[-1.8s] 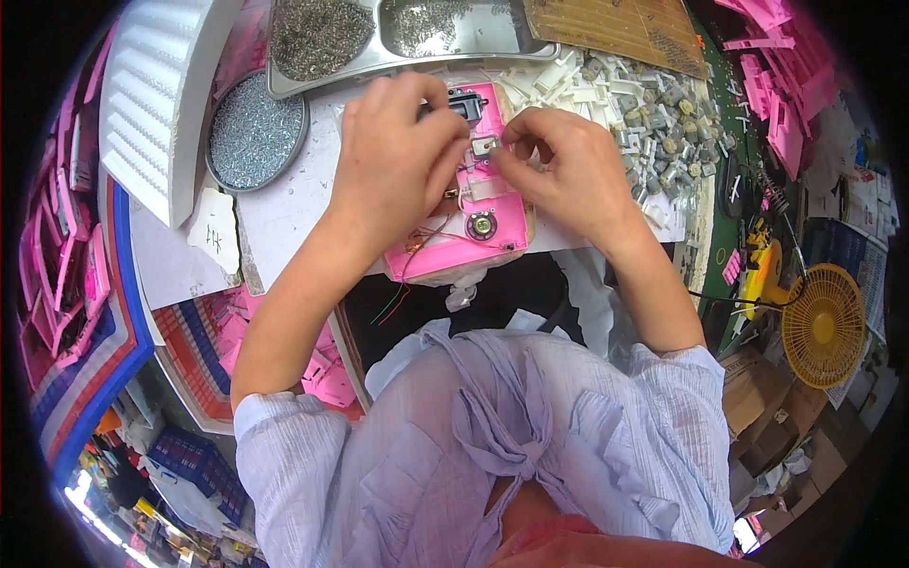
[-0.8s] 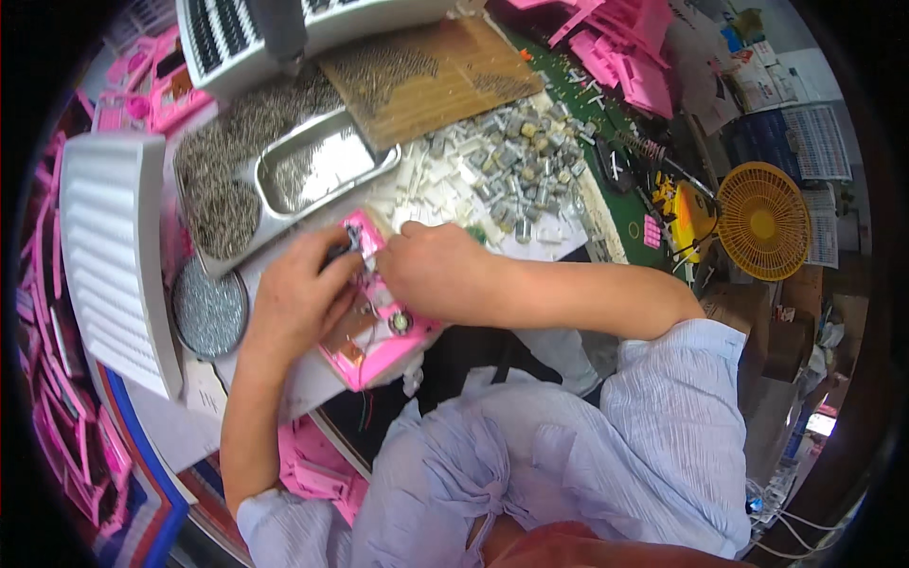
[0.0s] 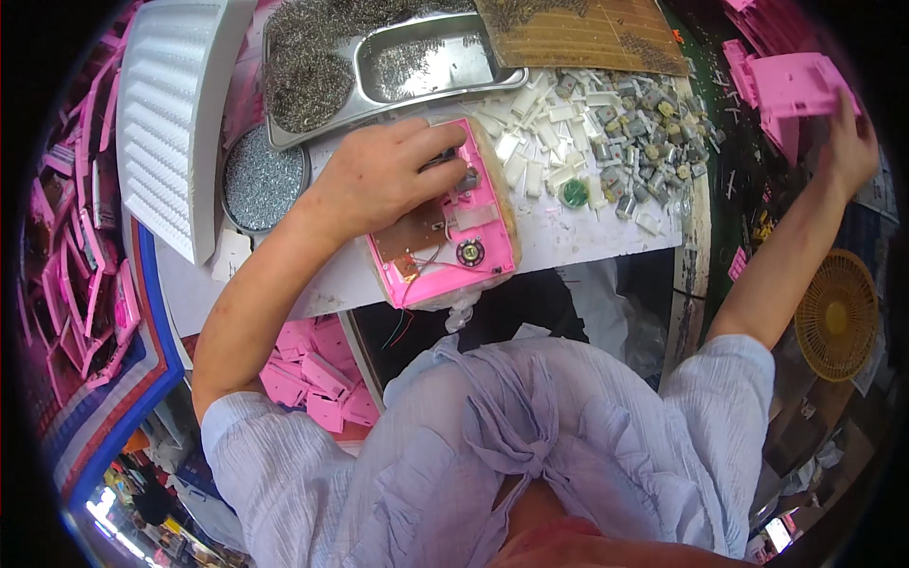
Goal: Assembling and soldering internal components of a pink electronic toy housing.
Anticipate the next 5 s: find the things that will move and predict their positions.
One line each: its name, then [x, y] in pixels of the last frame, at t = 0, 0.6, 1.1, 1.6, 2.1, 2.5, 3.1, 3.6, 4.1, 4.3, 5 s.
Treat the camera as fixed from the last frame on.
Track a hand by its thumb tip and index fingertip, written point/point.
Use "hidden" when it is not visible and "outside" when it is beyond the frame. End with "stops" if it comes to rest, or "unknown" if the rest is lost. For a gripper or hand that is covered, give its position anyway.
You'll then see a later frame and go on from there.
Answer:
pink plastic back cover: hidden [665, 162] [643, 175] [613, 168] [618, 178] [558, 306] [549, 293] [599, 272] [287, 208] [292, 208] [313, 215]
left hand: [435, 183]/[456, 164] [465, 183]/[477, 161] [460, 182]/[471, 162] [461, 177]/[468, 163] [443, 166]/[446, 138] [428, 219]/[436, 194] [448, 192]/[453, 173] [428, 214]/[436, 196] [269, 260]/[253, 227] [267, 260]/[253, 229] [286, 266]/[273, 234]

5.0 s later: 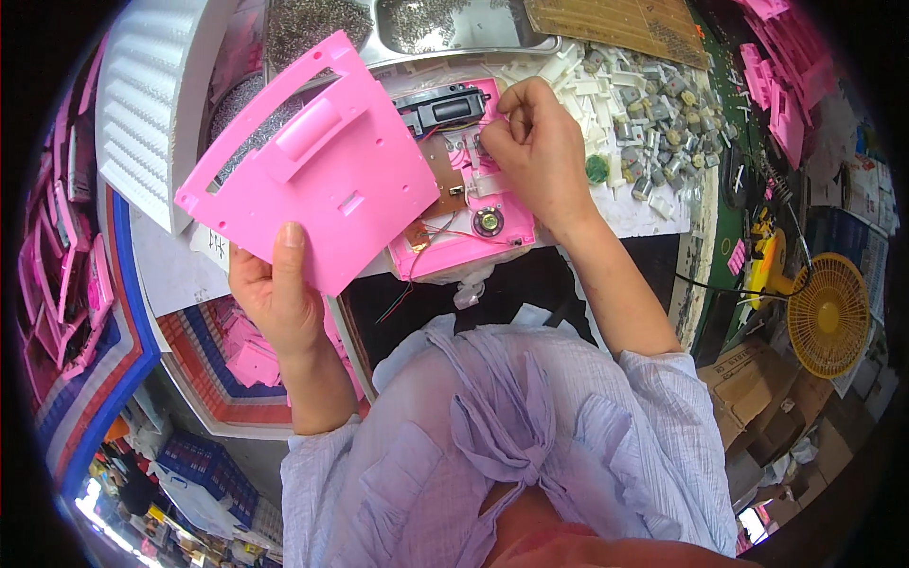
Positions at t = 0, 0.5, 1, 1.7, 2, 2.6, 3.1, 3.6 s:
pink plastic back cover: [313, 170] [449, 138] [448, 179] stops
left hand: [276, 233]/[261, 197] [388, 157]/[342, 102] [404, 210]/[366, 154] [406, 241]/[373, 185] [412, 251]/[375, 190] [375, 235]/[366, 198] [268, 153]/[263, 151] [285, 160]/[282, 160]
right hand: [492, 122]/[506, 110] [533, 175]/[547, 106] [513, 202]/[510, 161] [517, 206]/[498, 167] [520, 208]/[496, 168] [516, 213]/[492, 170] [496, 169]/[518, 158] [262, 115]/[272, 107]

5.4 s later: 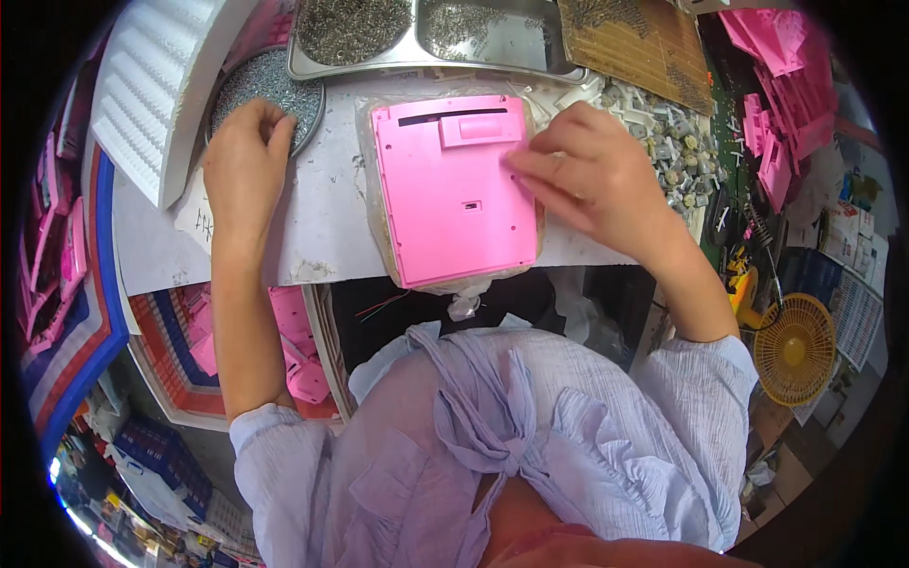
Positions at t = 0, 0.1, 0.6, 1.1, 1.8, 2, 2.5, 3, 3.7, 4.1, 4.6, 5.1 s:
left hand: [288, 118]/[274, 121] [285, 115]/[275, 119] [357, 143]/[346, 146] [384, 161]/[374, 162] [403, 171]/[387, 177] [396, 172]/[381, 178] [395, 173]/[381, 178] [432, 197]/[422, 199] [491, 244]/[507, 217] [274, 134]/[263, 136] [271, 140]/[260, 151] [472, 212]/[475, 199]
right hand: [531, 172]/[525, 154] [531, 132]/[529, 114] [508, 98]/[509, 90] [504, 98]/[503, 93] [505, 99]/[503, 92] [510, 106]/[508, 96] [513, 108]/[512, 96] [557, 74]/[554, 82] [532, 97]/[524, 89] [517, 97]/[513, 89] [513, 79]/[514, 65] unknown

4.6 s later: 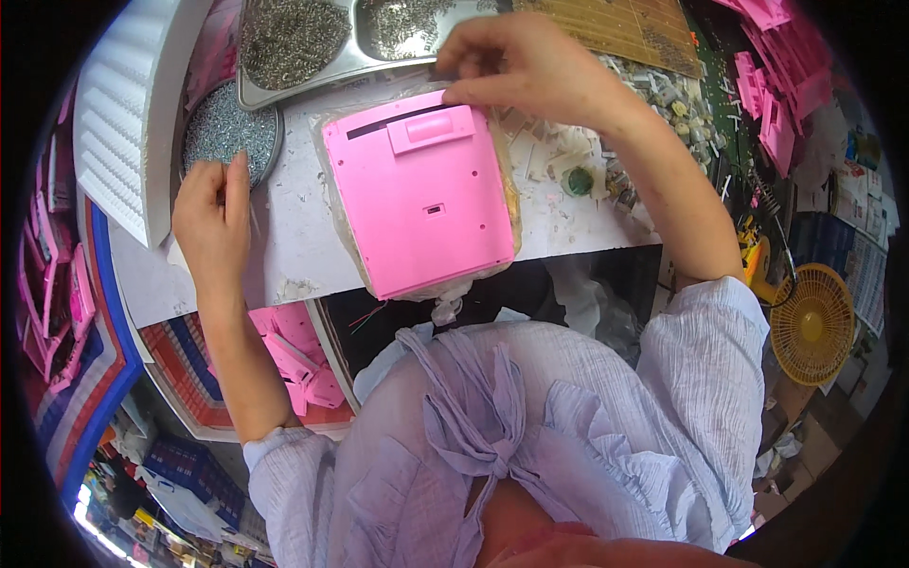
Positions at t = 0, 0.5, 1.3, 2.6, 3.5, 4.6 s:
gray electric screwdriver: hidden outside [650, 159] [654, 344] [642, 28] outside
left hand: [241, 168]/[233, 180] [435, 216]/[435, 203] [251, 146]/[241, 141] [451, 231]/[440, 227] [453, 237]/[442, 236] [255, 158]/[243, 152]

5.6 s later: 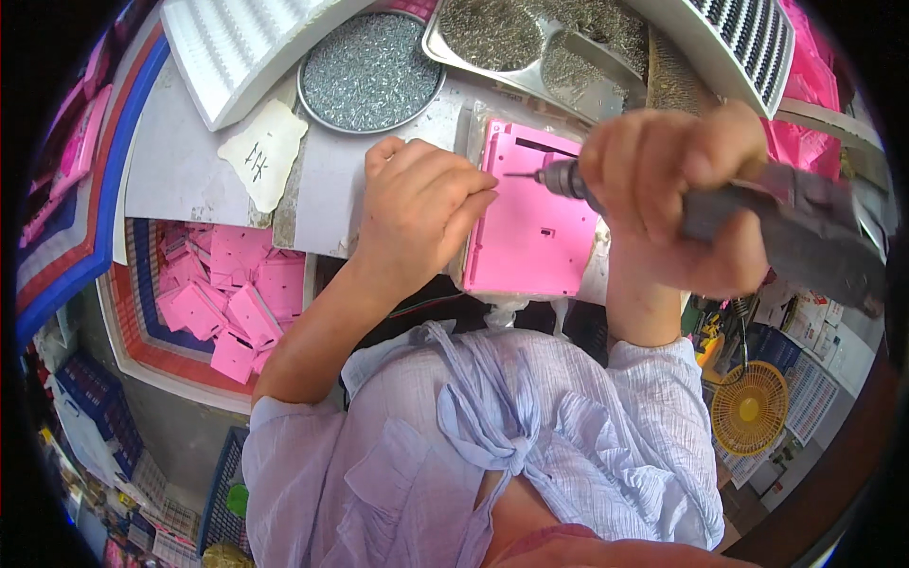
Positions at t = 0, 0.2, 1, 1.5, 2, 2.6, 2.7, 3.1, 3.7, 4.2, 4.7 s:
pink toy housing with circuit board: [534, 217] [534, 217] [534, 217] [534, 217] [534, 217] [534, 217] [534, 217] [534, 217] [534, 217] [534, 217] [334, 231]
pink plastic back cover: [535, 212] [535, 212] [535, 212] [535, 212] [535, 212] [535, 212] [535, 212] [535, 212] [535, 212] [535, 212] [334, 226]
gray electric screwdriver: [739, 220] [734, 262] [578, 408] [689, 357] [586, 437] [698, 113] [678, 99] [682, 111] [799, 302] [772, 333] [838, 478]
left hand: [486, 199]/[483, 186] [489, 216]/[485, 203] [390, 99]/[375, 93] [466, 263]/[471, 249] [466, 256]/[494, 230] [471, 251]/[509, 226] [471, 249]/[509, 226] [466, 251]/[506, 228] [522, 238]/[556, 211] [525, 238]/[559, 211] [280, 233]/[255, 210]
right hand: [710, 223]/[659, 158] [732, 296]/[674, 216] [473, 291]/[507, 271] [654, 395]/[623, 298] [505, 388]/[526, 346] [618, 106]/[586, 86] [602, 103]/[579, 92] [549, 106]/[543, 94] [708, 233]/[696, 210] [680, 289]/[669, 268] [803, 338]/[793, 298]

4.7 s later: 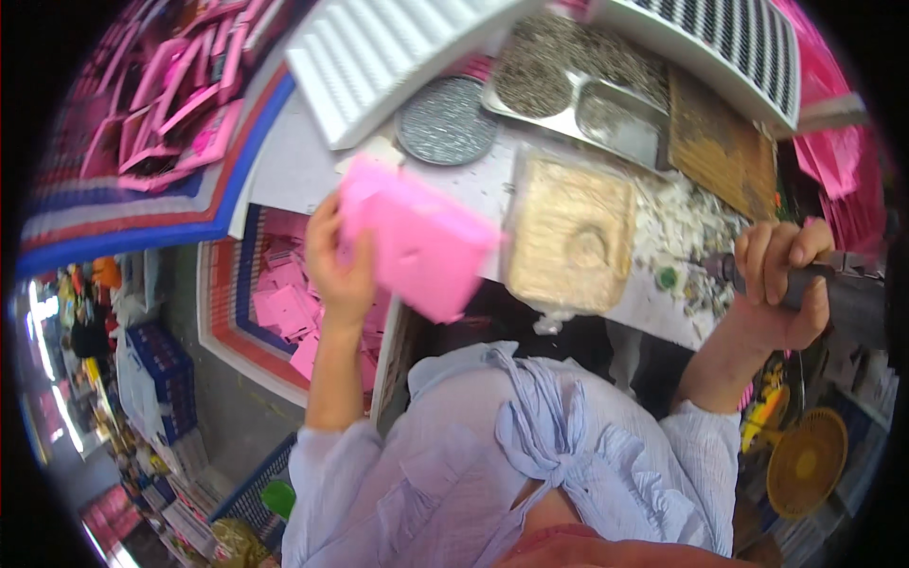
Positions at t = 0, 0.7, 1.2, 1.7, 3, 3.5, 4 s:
gray electric screwdriver: [817, 287] [774, 102] hidden hidden hidden hidden hidden
pink toy housing with circuit board: hidden hidden outside [420, 12] [565, 233] stops
left hand: [372, 234]/[355, 215] [231, 124]/[215, 122] outside [327, 46]/[330, 72] [535, 304]/[550, 288] [535, 334]/[547, 325] [494, 348]/[496, 339]
right hand: [816, 291]/[794, 250] [734, 147]/[767, 109] [713, 202]/[756, 153] [608, 193]/[585, 178] [607, 240]/[607, 222] [564, 322]/[565, 289] [520, 310]/[524, 276]

